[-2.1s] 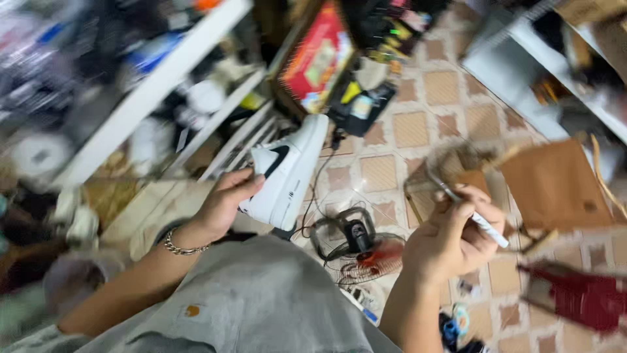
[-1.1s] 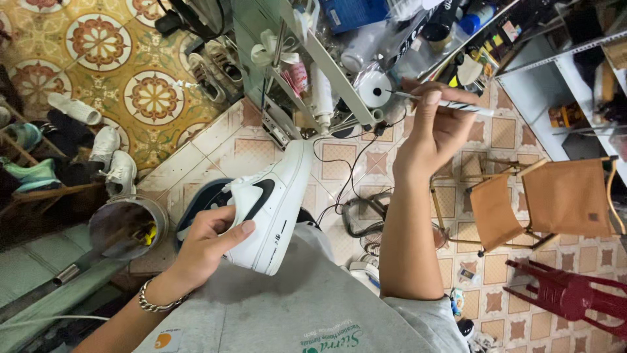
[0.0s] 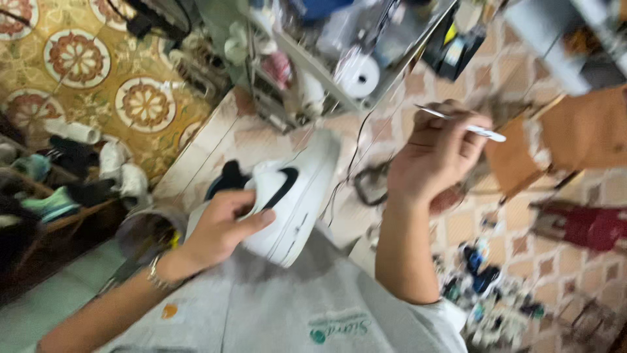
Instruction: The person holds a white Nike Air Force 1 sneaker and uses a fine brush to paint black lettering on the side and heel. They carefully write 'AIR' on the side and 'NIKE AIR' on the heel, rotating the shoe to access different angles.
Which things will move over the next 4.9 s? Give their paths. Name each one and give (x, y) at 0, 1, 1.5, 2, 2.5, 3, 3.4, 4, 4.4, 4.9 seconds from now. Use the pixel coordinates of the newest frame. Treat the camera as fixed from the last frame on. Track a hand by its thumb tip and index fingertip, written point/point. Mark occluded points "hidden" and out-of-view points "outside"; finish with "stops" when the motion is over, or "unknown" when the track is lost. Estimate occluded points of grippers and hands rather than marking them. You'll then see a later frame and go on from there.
white Nike sneaker with black swoosh: (291, 198) (335, 200) (372, 201) stops
fine paintbrush with white handle: (464, 126) (369, 268) (393, 271) (397, 271) stops
left hand: (278, 210)/(265, 225) (318, 221)/(279, 218) (346, 233)/(300, 220) (351, 234)/(303, 222) (348, 233)/(303, 222) (349, 232)/(301, 220) (347, 231)/(303, 220) stops
right hand: (469, 117)/(458, 124) (364, 262)/(372, 268) (387, 265)/(396, 271) (391, 265)/(399, 271) (391, 265)/(399, 269) (392, 262)/(400, 268) (392, 263)/(399, 267) (388, 260)/(397, 264) stops

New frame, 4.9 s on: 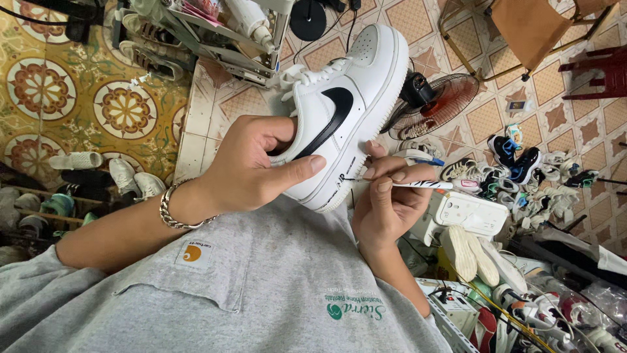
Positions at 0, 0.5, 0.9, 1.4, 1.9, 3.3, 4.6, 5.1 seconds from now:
white Nike sneaker with black swoosh: (345, 118) (344, 119) (344, 120) (344, 120) (344, 121) (341, 121) (288, 126) (272, 128)
fine paintbrush with white handle: (402, 183) (402, 185) (402, 186) (402, 186) (401, 187) (398, 185) (429, 48) outside
left hand: (324, 161)/(277, 167) (323, 163)/(274, 168) (323, 165)/(269, 168) (322, 165)/(269, 168) (322, 166)/(267, 168) (319, 166)/(266, 171) (273, 146)/(244, 164) (260, 149)/(219, 164)
right hand: (384, 180)/(397, 181) (384, 182)/(398, 184) (385, 183)/(398, 186) (385, 183)/(398, 186) (384, 185)/(399, 187) (380, 181)/(394, 184) (389, 26)/(415, 39) outside

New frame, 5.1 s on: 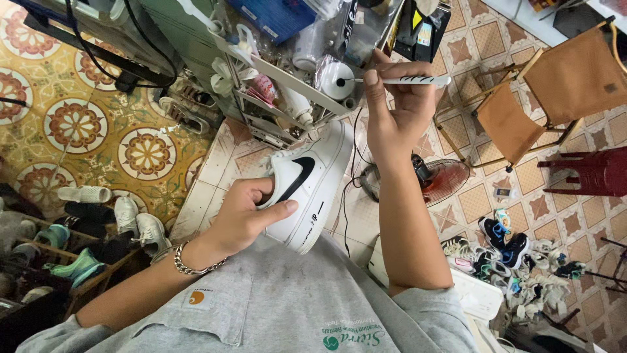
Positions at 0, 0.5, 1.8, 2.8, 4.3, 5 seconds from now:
white Nike sneaker with black swoosh: (309, 187) (313, 186) (364, 183) (362, 185) (364, 182) (363, 179)
fine paintbrush with white handle: (399, 80) (427, 93) (415, 233) stops
left hand: (296, 204)/(259, 212) (299, 205)/(271, 215) (344, 211)/(309, 223) stops
right hand: (373, 74)/(385, 77) (396, 81)/(411, 86) (397, 228)/(412, 230) (397, 231)/(410, 233) (398, 233)/(413, 235) (395, 228)/(408, 230)

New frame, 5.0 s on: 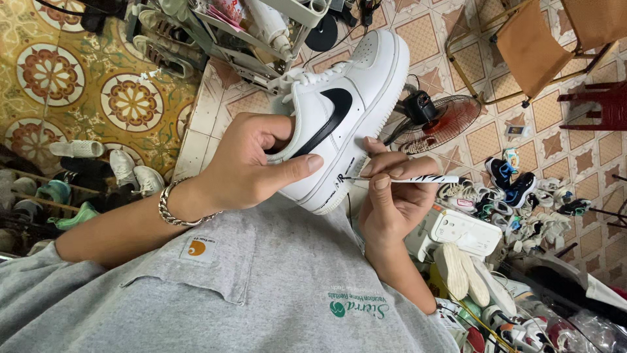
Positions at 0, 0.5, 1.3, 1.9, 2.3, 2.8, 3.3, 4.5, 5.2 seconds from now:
white Nike sneaker with black swoosh: (343, 120) (343, 119) (344, 120) (344, 121) (342, 122) (342, 126) (342, 127) (315, 133) (297, 128)
fine paintbrush with white handle: (404, 179) (402, 179) (403, 179) (402, 180) (401, 180) (400, 183) (401, 185) (445, 101) outside
left hand: (317, 157)/(287, 174) (317, 155)/(285, 172) (322, 156)/(281, 169) (322, 157)/(284, 173) (318, 158)/(289, 174) (317, 161)/(290, 176) (318, 163)/(289, 177) (306, 152)/(271, 167) (284, 150)/(251, 164)
right hand: (381, 175)/(398, 177) (378, 175)/(396, 177) (380, 175)/(395, 178) (377, 175)/(394, 179) (377, 177)/(394, 180) (377, 180)/(393, 183) (377, 182)/(394, 184) (419, 89)/(435, 93) outside

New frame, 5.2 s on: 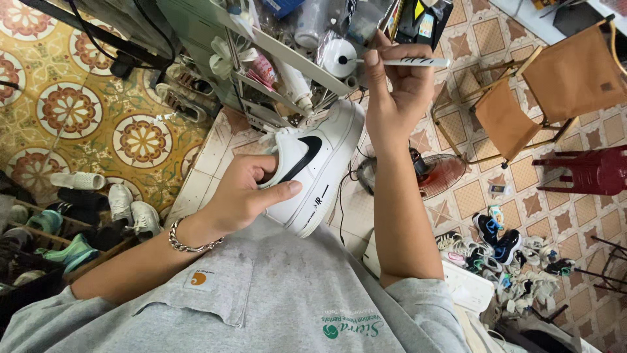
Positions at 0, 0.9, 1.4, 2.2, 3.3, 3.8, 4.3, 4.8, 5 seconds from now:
white Nike sneaker with black swoosh: (313, 167) (317, 160) (318, 159) (319, 158) stops
fine paintbrush with white handle: (402, 62) (380, 195) (378, 196) (380, 195) stops
left hand: (301, 185)/(270, 196) (306, 179)/(273, 192) (306, 181)/(278, 193) (307, 181)/(278, 192) (311, 182)/(281, 195) stops
right hand: (371, 56)/(386, 59) (359, 193)/(373, 196) (356, 192)/(371, 196) (359, 192)/(374, 196) (355, 193)/(371, 197) stops

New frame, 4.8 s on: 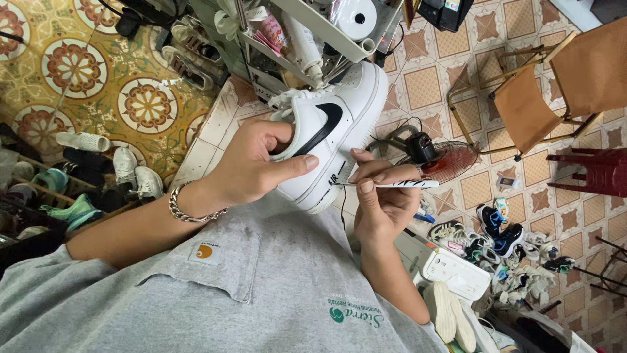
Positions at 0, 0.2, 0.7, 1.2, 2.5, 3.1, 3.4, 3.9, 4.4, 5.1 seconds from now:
white Nike sneaker with black swoosh: (333, 133) (333, 134) (333, 135) (333, 135) (334, 136) (335, 136) (334, 136) (334, 137) (328, 145) (322, 149)
fine paintbrush with white handle: (390, 184) (390, 185) (391, 185) (390, 185) (390, 188) (391, 188) (391, 188) (392, 190) (423, 168) (433, 32)
left hand: (319, 161)/(287, 175) (321, 162)/(288, 173) (321, 161)/(287, 174) (319, 162)/(285, 174) (319, 162)/(287, 175) (320, 163)/(288, 176) (320, 164)/(286, 176) (323, 164)/(287, 178) (316, 168)/(278, 178) (306, 167)/(273, 177)
right hand: (364, 179)/(380, 185) (365, 179)/(381, 184) (366, 180)/(382, 185) (365, 181)/(381, 185) (366, 184)/(383, 188) (369, 185)/(384, 188) (368, 185)/(384, 189) (367, 186)/(384, 190) (402, 158)/(413, 163) (406, 23)/(421, 28)

